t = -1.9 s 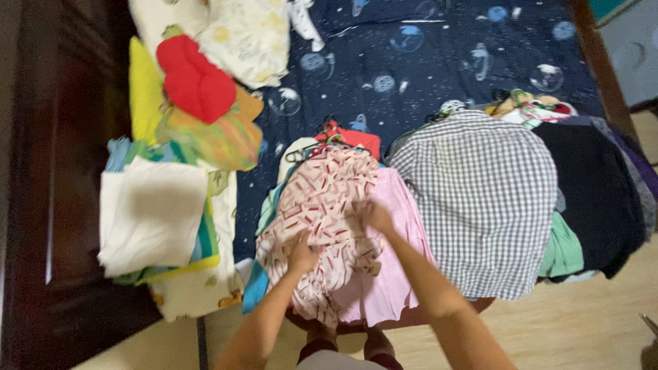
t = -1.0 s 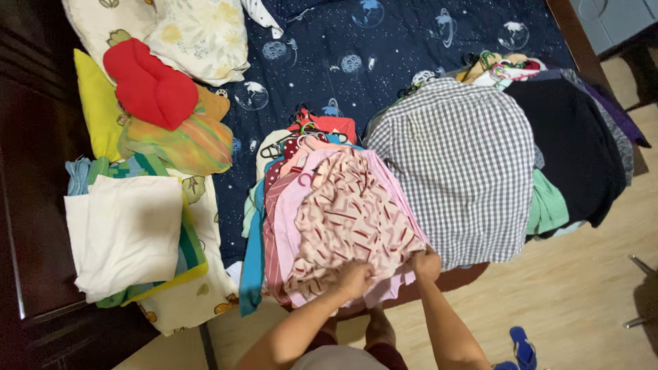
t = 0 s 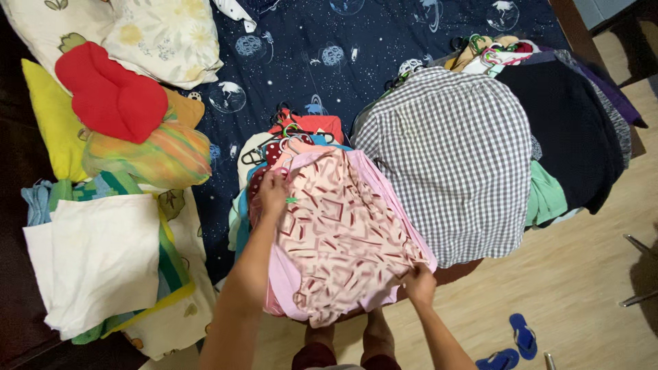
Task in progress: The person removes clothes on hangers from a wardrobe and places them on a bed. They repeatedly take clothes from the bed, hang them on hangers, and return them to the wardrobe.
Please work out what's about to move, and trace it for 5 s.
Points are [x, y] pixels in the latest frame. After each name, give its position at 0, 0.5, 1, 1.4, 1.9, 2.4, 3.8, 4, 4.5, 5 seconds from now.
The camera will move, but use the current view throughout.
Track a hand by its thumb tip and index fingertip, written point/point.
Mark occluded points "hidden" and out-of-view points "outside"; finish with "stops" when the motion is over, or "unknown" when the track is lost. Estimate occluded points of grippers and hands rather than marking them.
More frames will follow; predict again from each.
pink geometric-print garment: [339, 231] [327, 224] [318, 223] [312, 218] [312, 218] hidden hidden hidden hidden hidden
left hand: [277, 169]/[284, 174] [273, 144]/[272, 144] [309, 209]/[289, 194] [390, 290]/[375, 254] outside outside outside outside unknown
right hand: [409, 266]/[411, 260] [374, 267]/[376, 266] [376, 262]/[380, 260] [405, 270]/[406, 264] outside outside outside outside unknown

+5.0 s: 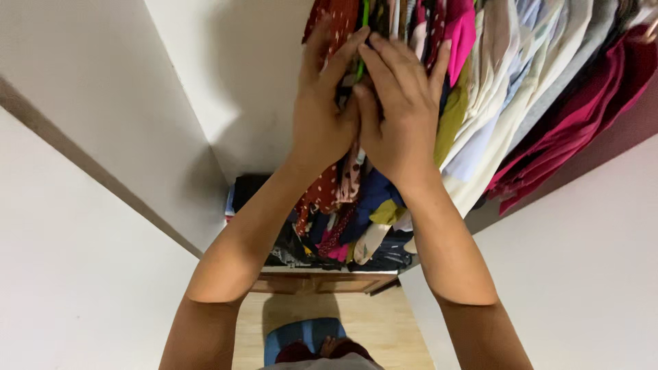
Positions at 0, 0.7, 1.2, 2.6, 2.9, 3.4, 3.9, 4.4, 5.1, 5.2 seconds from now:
red top with white polka dots: [329, 41] [311, 28] outside [263, 79] [252, 184] [270, 237] [362, 288] outside outside outside
black and cream patterned garment on green hanger: [362, 46] [333, 31] [332, 24] [287, 109] [279, 197] [297, 246] [419, 327] outside outside outside
bunch of navy and yellow tops on hangers: [321, 221] [316, 190] [337, 195] [312, 216] [298, 252] [302, 228] [385, 238] outside outside outside
left hand: [357, 82]/[361, 35] [343, 69]/[318, 19] [345, 51]/outside [295, 198]/[281, 153] [300, 280]/[275, 240] [323, 329]/[293, 284] outside/[401, 360] outside outside outside
right hand: [364, 86]/[366, 48] [344, 51]/[353, 15] [353, 18]/outside [299, 149]/[309, 104] [289, 211]/[281, 191] [294, 275]/[292, 260] [400, 344]/[397, 317] outside outside outside

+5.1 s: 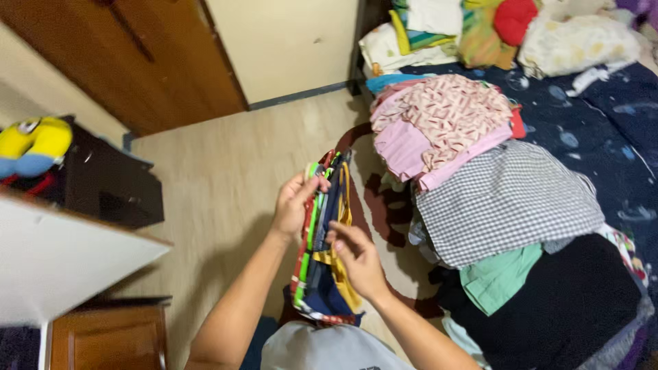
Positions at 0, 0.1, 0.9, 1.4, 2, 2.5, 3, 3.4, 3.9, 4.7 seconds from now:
red top with white polka dots: [305, 247] [288, 224] [268, 84] [305, 53] [443, 63] [442, 32] [473, 57] [488, 50] stops
black and cream patterned garment on green hanger: [309, 242] [294, 222] [265, 102] [297, 69] [394, 67] [433, 46] [452, 57] [465, 83] [426, 123] [451, 110]
bunch of navy and yellow tops on hangers: [331, 267] [323, 233] [312, 124] [336, 108] [389, 64] [411, 41] [436, 64] [436, 84] [437, 101] [440, 86]
left hand: [317, 177]/[325, 182] [312, 155]/[317, 159] [336, 97]/[335, 97] [366, 57]/[366, 57] [401, 28]/[411, 27] [443, 9]/[451, 14] [501, 24]/[503, 28] [472, 75]/[472, 72] [443, 103]/[436, 109] [495, 67]/[491, 69]
right hand: [334, 240]/[333, 224] [357, 208]/[355, 197] [330, 109]/[342, 89] [362, 88]/[372, 72] [410, 60]/[419, 47] [442, 39]/[455, 19] [471, 61]/[480, 48] [466, 82]/[474, 68] [446, 93]/[448, 80] [473, 73]/[477, 72]

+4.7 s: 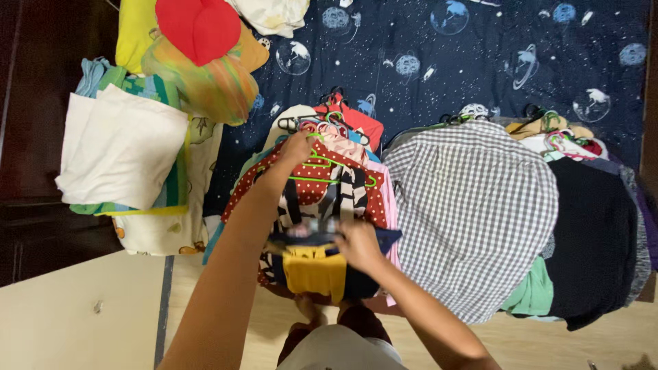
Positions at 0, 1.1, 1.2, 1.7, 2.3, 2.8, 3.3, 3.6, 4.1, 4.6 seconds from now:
black and cream patterned garment on green hanger: [329, 197] [239, 205] [239, 205] [239, 205] hidden hidden hidden hidden hidden hidden
bunch of navy and yellow tops on hangers: [321, 265] [295, 236] [295, 236] [295, 236] hidden hidden hidden hidden hidden hidden
left hand: [314, 137]/[311, 136] [277, 262]/[274, 244] [284, 268]/[282, 249] [323, 366]/[336, 341] outside outside outside outside unknown
right hand: [335, 238]/[336, 229] [332, 236]/[341, 220] [343, 260]/[353, 245] outside outside outside outside outside unknown

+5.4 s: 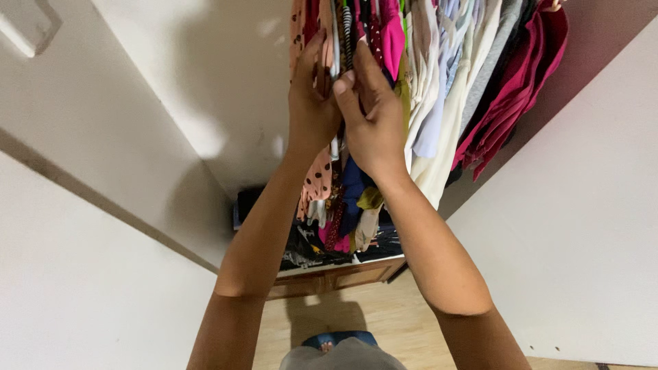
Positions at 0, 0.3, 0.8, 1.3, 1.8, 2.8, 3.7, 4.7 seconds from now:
peach blouse with dark polka dots: [315, 170] [321, 170] [323, 170] [301, 105] [276, 201] [298, 307] [375, 317] outside
bunch of grey, leopard and striped clothes on hangers: [341, 67] [341, 66] [343, 88] [344, 97] [310, 215] [328, 315] [412, 311] outside
left hand: [349, 74]/[323, 35] [342, 72]/[315, 26] [347, 77]/[320, 45] [342, 89]/[322, 44] [306, 254]/[295, 223] [326, 364]/[308, 333] outside/[385, 352] outside
right hand: [339, 86]/[362, 45] [338, 70]/[351, 49] [319, 49]/[333, 28] [323, 68]/[345, 28] [311, 208]/[336, 157] [314, 266]/[311, 261] [448, 301]/[437, 304] outside

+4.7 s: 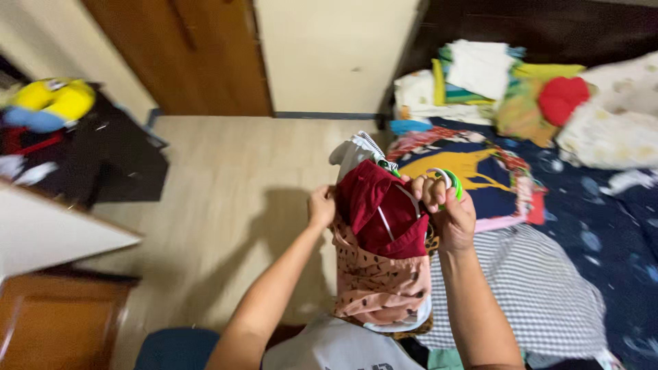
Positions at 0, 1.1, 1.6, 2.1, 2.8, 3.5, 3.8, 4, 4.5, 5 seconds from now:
peach blouse with dark polka dots: [380, 252] [440, 103] [433, 97] [477, 89] [456, 72] [490, 123] [481, 145] [519, 100] stops
bunch of grey, leopard and striped clothes on hangers: [396, 195] [462, 115] [467, 111] [445, 153] [472, 151] [543, 138] [521, 154] [515, 145] [498, 151] [483, 124]
left hand: [332, 190]/[336, 186] [446, 110]/[445, 111] [442, 127]/[446, 130] [449, 148]/[455, 145] [440, 97]/[454, 107] [517, 129]/[528, 136] [513, 148]/[533, 139] [503, 163]/[519, 174] [474, 137]/[477, 146] [458, 100]/[481, 121]
right hand: [455, 190]/[440, 202] [475, 141]/[462, 149] [463, 128]/[452, 133] [471, 128]/[466, 126] [510, 168]/[517, 167] [556, 145]/[573, 156] [536, 165]/[551, 178] [533, 160]/[557, 172] [534, 145]/[544, 153] [538, 109]/[523, 130]

